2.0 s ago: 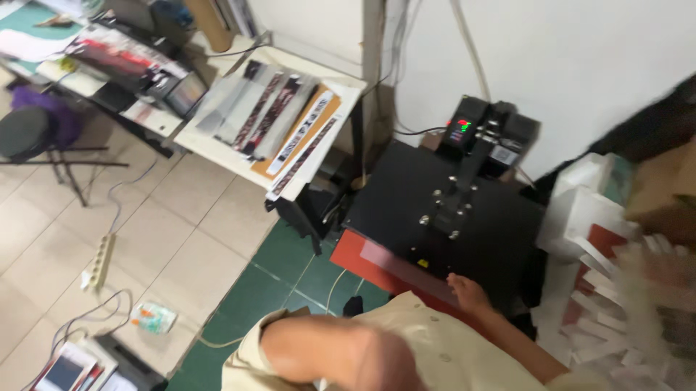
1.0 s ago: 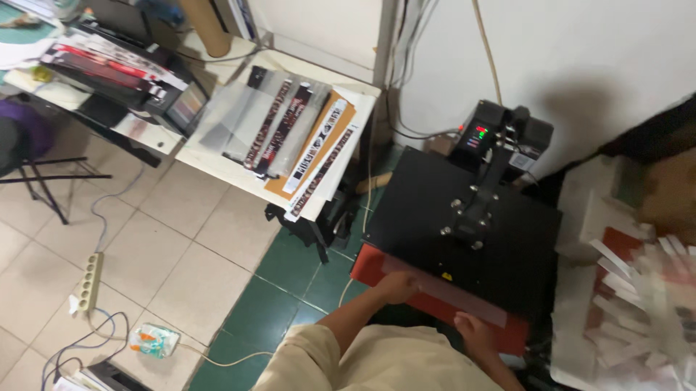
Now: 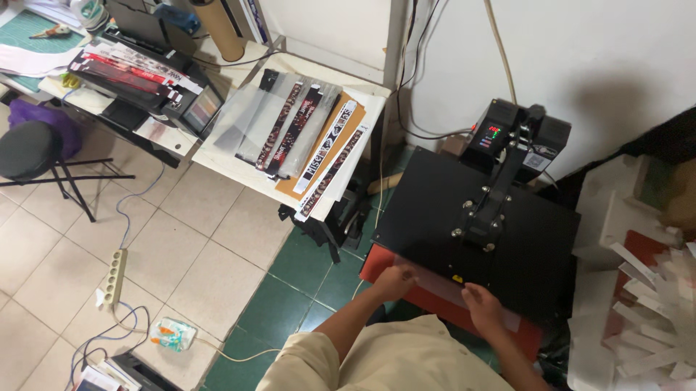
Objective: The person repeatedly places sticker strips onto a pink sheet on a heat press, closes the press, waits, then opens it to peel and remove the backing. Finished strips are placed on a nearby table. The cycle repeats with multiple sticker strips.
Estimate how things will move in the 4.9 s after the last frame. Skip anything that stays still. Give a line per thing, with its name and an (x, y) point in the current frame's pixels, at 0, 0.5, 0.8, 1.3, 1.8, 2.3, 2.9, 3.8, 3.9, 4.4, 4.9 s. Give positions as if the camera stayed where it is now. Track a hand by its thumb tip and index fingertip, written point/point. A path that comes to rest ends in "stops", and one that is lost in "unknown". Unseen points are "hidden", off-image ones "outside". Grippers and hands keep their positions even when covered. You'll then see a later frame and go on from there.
left hand: (421, 278)/(417, 272) (429, 277)/(425, 270) (435, 275)/(430, 268) (443, 273)/(437, 267) (432, 275)/(428, 268) (421, 278)/(417, 270) (417, 291)/(415, 284) (416, 335)/(410, 322) (415, 339)/(408, 326) (420, 351)/(412, 338) (430, 354)/(422, 340)
right hand: (461, 287)/(465, 280) (467, 288)/(470, 281) (471, 285)/(474, 278) (478, 279)/(475, 275) (472, 275)/(471, 275) (459, 286)/(460, 280) (458, 308)/(462, 301) (467, 337)/(468, 329) (466, 338)/(466, 328) (466, 349)/(465, 339) (474, 351)/(471, 339)

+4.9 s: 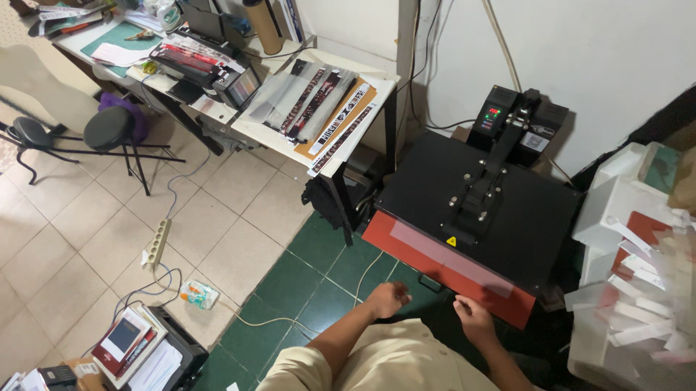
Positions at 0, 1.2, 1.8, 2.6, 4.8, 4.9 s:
black heat press lid with lever handle: (477, 206) (477, 206) (477, 206) (473, 215) (493, 177) (489, 176)
left hand: (411, 298)/(407, 290) (407, 273)/(405, 265) (402, 253)/(400, 248) (469, 255)/(465, 252) (570, 131)/(577, 78) (554, 168)/(562, 130)
right hand: (451, 296)/(452, 290) (451, 281)/(454, 277) (436, 263)/(440, 261) (479, 243)/(465, 238) (477, 324)/(478, 320) (476, 323)/(478, 319)

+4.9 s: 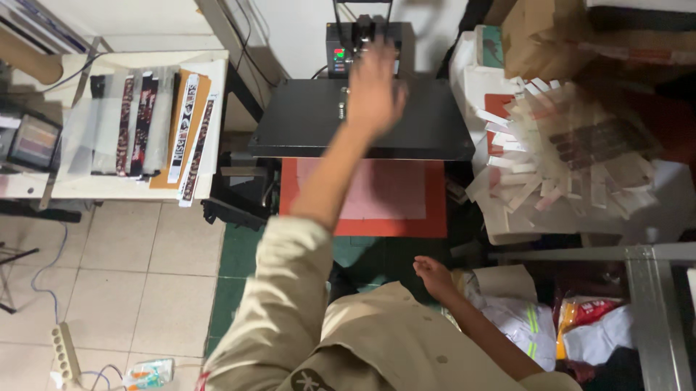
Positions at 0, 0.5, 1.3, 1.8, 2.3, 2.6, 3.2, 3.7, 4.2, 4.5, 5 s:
red sliding press tray with pink sheet: (367, 193) (367, 193) (357, 205) (361, 225) stops
left hand: (404, 93)/(393, 53) (366, 257)/(360, 245) (378, 296)/(359, 266) (364, 286)/(356, 279) (308, 197)/(310, 199) (314, 184)/(313, 176) (320, 191)/(320, 182) (329, 189)/(331, 184) (337, 181)/(337, 174) (335, 185)/(342, 173) (330, 225)/(328, 197)
right hand: (408, 256)/(409, 250) (411, 263)/(413, 255) (414, 278)/(417, 272) (407, 283)/(409, 280) (400, 282)/(405, 281) (406, 284)/(411, 286) (409, 290)/(412, 290) (411, 292)/(416, 293) (409, 294)/(412, 296) (408, 293)/(411, 296) (389, 280)/(396, 276)

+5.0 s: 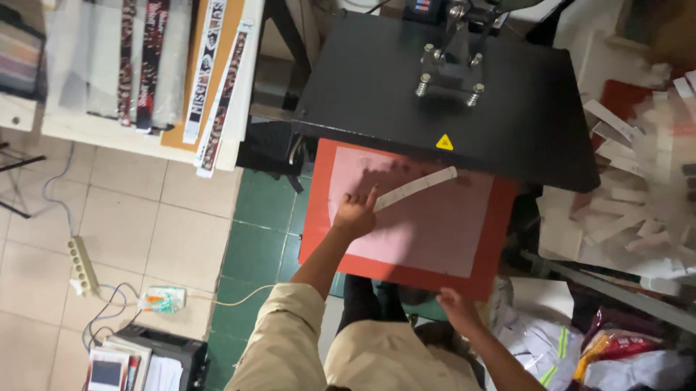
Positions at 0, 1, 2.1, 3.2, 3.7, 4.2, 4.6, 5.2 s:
white printed strip with checkered ends: hidden hidden (405, 262) (420, 283) (429, 289) (445, 287) (467, 270) (431, 259)
white backing paper strip with faint print: (411, 189) hidden (437, 247) (519, 204) (508, 245) (569, 244) outside (650, 166)
left hand: (372, 213)/(376, 180) (384, 252)/(412, 213) (410, 270)/(413, 219) (388, 247)/(390, 238) (475, 268)/(481, 258) (594, 241)/(595, 233) (546, 243)/(541, 231) (431, 258)/(427, 255)
right hand: (428, 288)/(434, 280) (367, 240)/(371, 227) (432, 253)/(435, 241) (505, 226)/(505, 218) (507, 267)/(508, 252) (584, 267)/(578, 263) outside (538, 234)/(539, 229)

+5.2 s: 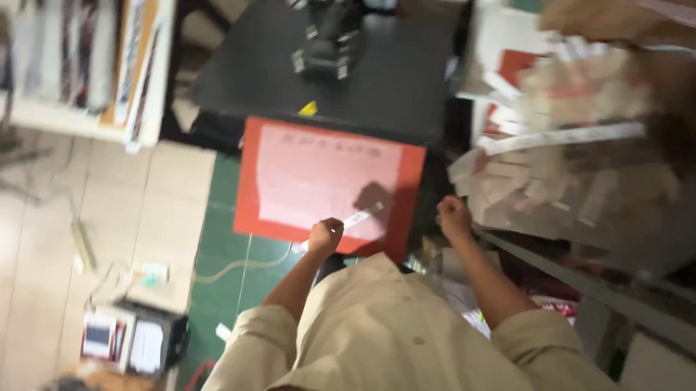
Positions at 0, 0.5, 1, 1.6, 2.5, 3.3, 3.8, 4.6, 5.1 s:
white printed strip with checkered ends: (346, 224) (337, 224) (331, 227) (295, 227) (98, 267) (82, 179) outside (47, 50) (64, 62)
left hand: (344, 223)/(344, 221) (294, 250)/(295, 248) (302, 236)/(299, 233) (303, 220)/(303, 211) (124, 177)/(120, 164) (8, 234)/(1, 228) outside (89, 107)/(93, 106) (97, 123)/(100, 122)
right hand: (436, 197)/(441, 193) (373, 235)/(372, 226) (359, 252)/(359, 242) (321, 217)/(320, 204) (197, 161)/(199, 151) (204, 134)/(202, 138) (152, 155)/(150, 162) (193, 138)/(189, 143) (191, 139)/(186, 144)

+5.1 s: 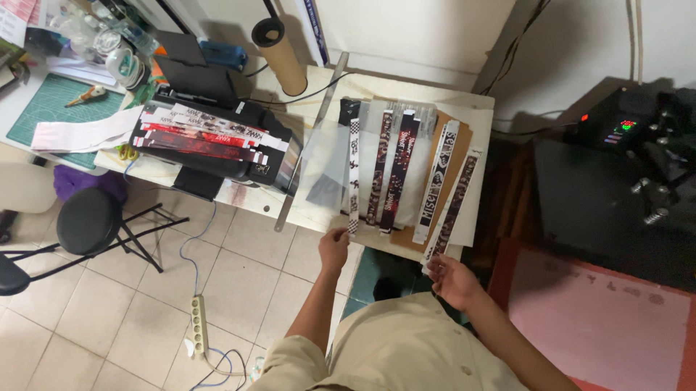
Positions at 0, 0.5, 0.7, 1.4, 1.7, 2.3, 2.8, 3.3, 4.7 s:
white printed strip with checkered ends: (355, 174) (354, 155) (356, 150) (364, 165) stops
white sticker strip with black Misery lettering: (436, 181) (436, 181) (436, 181) (436, 181) (440, 182) (438, 176) (440, 179) (481, 222) outside
left hand: (348, 228)/(347, 225) (355, 163)/(348, 158) (356, 162)/(349, 154) (435, 262)/(431, 257) (430, 254)/(433, 250) (424, 227)/(414, 230) (417, 224)/(406, 217) (497, 231)/(490, 226) (567, 363)/(562, 350)
right hand: (442, 255)/(433, 258) (417, 231)/(412, 235) (416, 219)/(414, 221) (439, 285)/(442, 283) (465, 310)/(467, 309) (494, 318)/(490, 316) (528, 352)/(522, 350) (532, 325)/(521, 314) outside

